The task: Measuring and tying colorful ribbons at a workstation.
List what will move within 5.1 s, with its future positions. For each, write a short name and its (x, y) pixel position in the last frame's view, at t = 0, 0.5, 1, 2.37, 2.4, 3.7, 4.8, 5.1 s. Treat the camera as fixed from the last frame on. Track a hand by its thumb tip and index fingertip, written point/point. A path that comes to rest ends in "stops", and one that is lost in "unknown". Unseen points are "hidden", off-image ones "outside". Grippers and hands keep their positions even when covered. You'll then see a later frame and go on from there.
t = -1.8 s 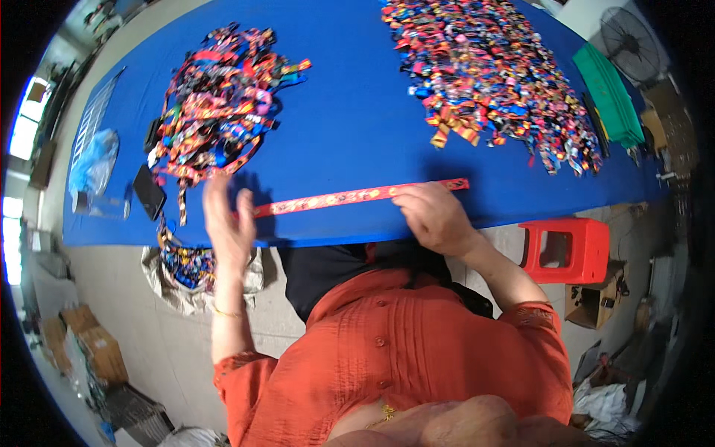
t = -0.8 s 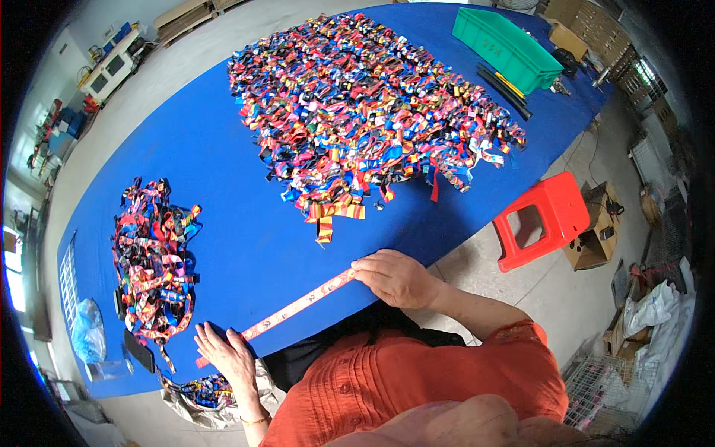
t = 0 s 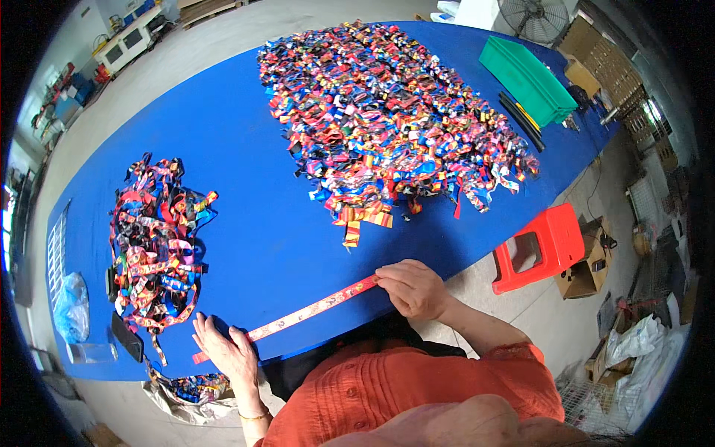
red patterned ribbon: (304, 314) (298, 315) (297, 315) (301, 314) (300, 313) (266, 227) (265, 243) (257, 243)
left hand: (230, 332)/(207, 318) (231, 332)/(209, 317) (231, 330)/(209, 316) (257, 339)/(249, 332) (258, 339)/(251, 332) (241, 232)/(247, 224) (245, 232)/(245, 229) (244, 234)/(245, 231)
right hand: (391, 290)/(383, 284) (393, 287)/(384, 280) (393, 286)/(384, 279) (388, 286)/(380, 279) (386, 287)/(379, 279) (264, 206)/(256, 214) (258, 232)/(261, 230) (255, 239)/(258, 239)

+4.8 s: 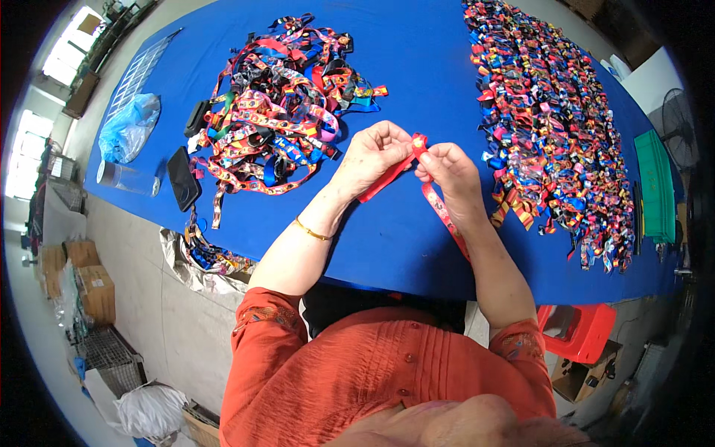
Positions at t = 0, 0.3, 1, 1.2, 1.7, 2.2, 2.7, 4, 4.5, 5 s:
red patterned ribbon: (422, 170) (413, 164) (400, 169) (402, 169) (404, 176) (403, 171) (399, 162) (408, 168) (420, 173) (419, 175)
left hand: (410, 146)/(409, 143) (406, 148)/(406, 145) (397, 148)/(398, 141) (399, 152)/(399, 145) (407, 160)/(407, 152) (401, 143)/(399, 149) (390, 127)/(394, 137) (393, 144)/(396, 145) (416, 168)/(417, 169) (420, 169)/(420, 171)
right hand: (425, 156)/(425, 155) (415, 160)/(415, 161) (405, 162)/(409, 165) (405, 160)/(410, 159) (414, 154)/(414, 157) (421, 153)/(418, 148) (403, 181)/(402, 171) (430, 154)/(433, 146) (429, 155)/(429, 147) (430, 153)/(427, 148)

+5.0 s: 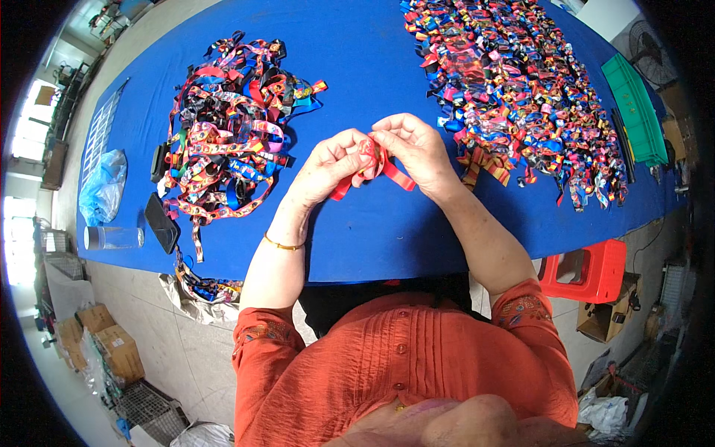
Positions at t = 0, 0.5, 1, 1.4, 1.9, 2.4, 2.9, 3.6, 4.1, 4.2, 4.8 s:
red patterned ribbon: (373, 160) (371, 159) (366, 144) (365, 131) (366, 134) (363, 139) (364, 141) (368, 151) stops
left hand: (370, 154)/(372, 156) (365, 146)/(371, 148) (345, 129)/(350, 130) (333, 122)/(338, 120) (332, 120)/(339, 121) (334, 120)/(340, 118) (334, 122)/(342, 121) (345, 129)/(349, 125) (357, 135)/(355, 136) stops
right hand: (380, 134)/(376, 130) (378, 134)/(379, 123) (384, 126)/(384, 127) (403, 114)/(398, 113) (400, 117)/(398, 119) (394, 123)/(392, 125) (388, 131)/(390, 119) (387, 135)/(389, 117) (377, 144)/(379, 123) (375, 147)/(377, 124) (372, 151)/(372, 127)

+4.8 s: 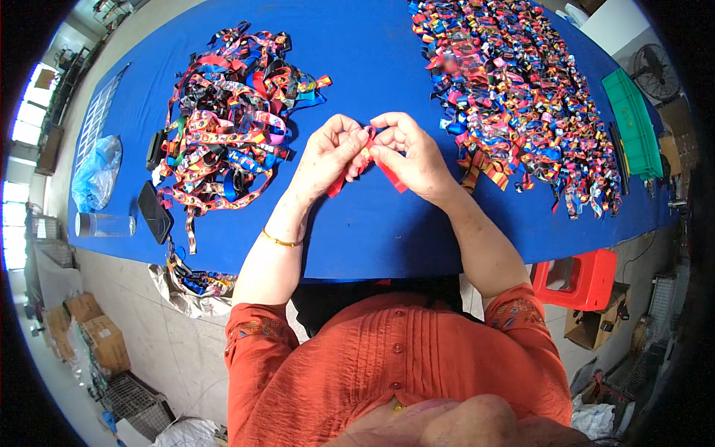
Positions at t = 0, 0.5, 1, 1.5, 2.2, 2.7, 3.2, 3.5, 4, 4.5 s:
red patterned ribbon: (368, 152) (372, 152) (370, 151) (351, 153) (360, 154) (363, 151) (366, 150) (367, 149) (371, 146) (372, 146)
left hand: (364, 132)/(361, 137) (364, 133)/(360, 138) (365, 135)/(361, 142) (358, 140)/(348, 142) (362, 157)/(344, 150) (363, 155)/(346, 151) (365, 156)/(346, 154) (367, 155)/(349, 152) (365, 149)/(349, 151) (366, 155)/(349, 152)
right hand: (374, 149)/(375, 125) (380, 135)/(377, 133) (380, 134)/(382, 135) (370, 156)/(378, 150) (374, 160)/(367, 136) (376, 161)/(368, 137) (377, 157)/(366, 134) (378, 156)/(367, 134) (369, 156)/(367, 134) (367, 155)/(368, 132)

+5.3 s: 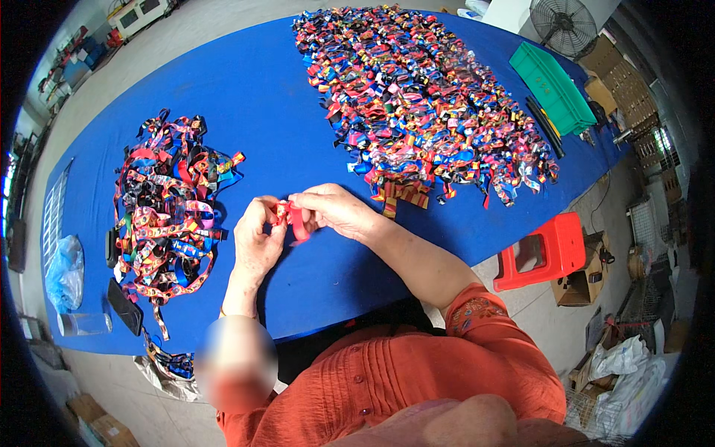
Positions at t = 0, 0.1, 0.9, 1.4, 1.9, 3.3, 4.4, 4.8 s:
red patterned ribbon: (290, 215) (291, 214) (295, 217) (295, 199) (294, 202) (302, 205) (286, 212) (285, 213)
left hand: (282, 218)/(270, 221) (283, 219)/(272, 222) (289, 224)/(282, 225) (289, 214)/(279, 217) (290, 223)/(281, 224) (287, 222)/(284, 229) (284, 201)/(286, 203) (282, 202)/(285, 203)
right hand: (295, 193)/(299, 212) (296, 195)/(300, 211) (296, 201)/(292, 210) (306, 174)/(304, 179) (306, 178)/(304, 178) (306, 177)/(302, 173) (299, 188)/(296, 188) (295, 196)/(291, 196)

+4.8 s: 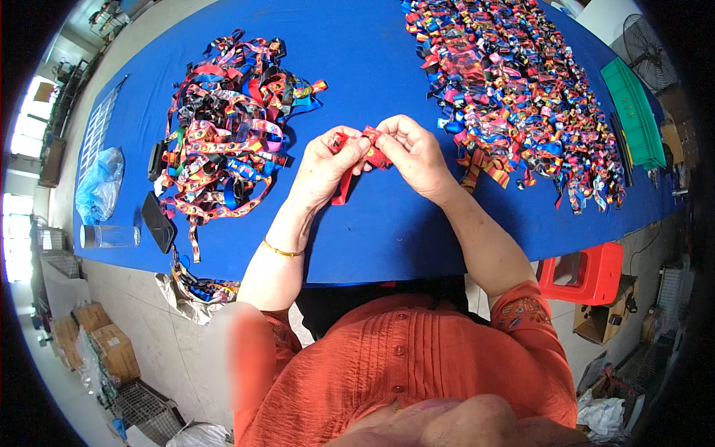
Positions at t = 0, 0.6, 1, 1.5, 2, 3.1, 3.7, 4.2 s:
red patterned ribbon: (364, 153) (364, 149) (366, 138) (367, 134) (367, 133) (363, 138) (364, 135) (358, 133)
left hand: (365, 140)/(366, 143) (367, 141)/(367, 142) (355, 130)/(360, 134) (347, 129)/(350, 132) (344, 126)/(350, 131) (351, 133)/(351, 135) (353, 129)/(365, 130) (354, 132)/(357, 130)
right hand: (378, 138)/(374, 136) (383, 134)/(381, 127) (385, 128)/(382, 129) (390, 122)/(386, 124) (387, 124)/(383, 125) (383, 132)/(381, 131) (382, 132)/(378, 129) (373, 143)/(371, 134)

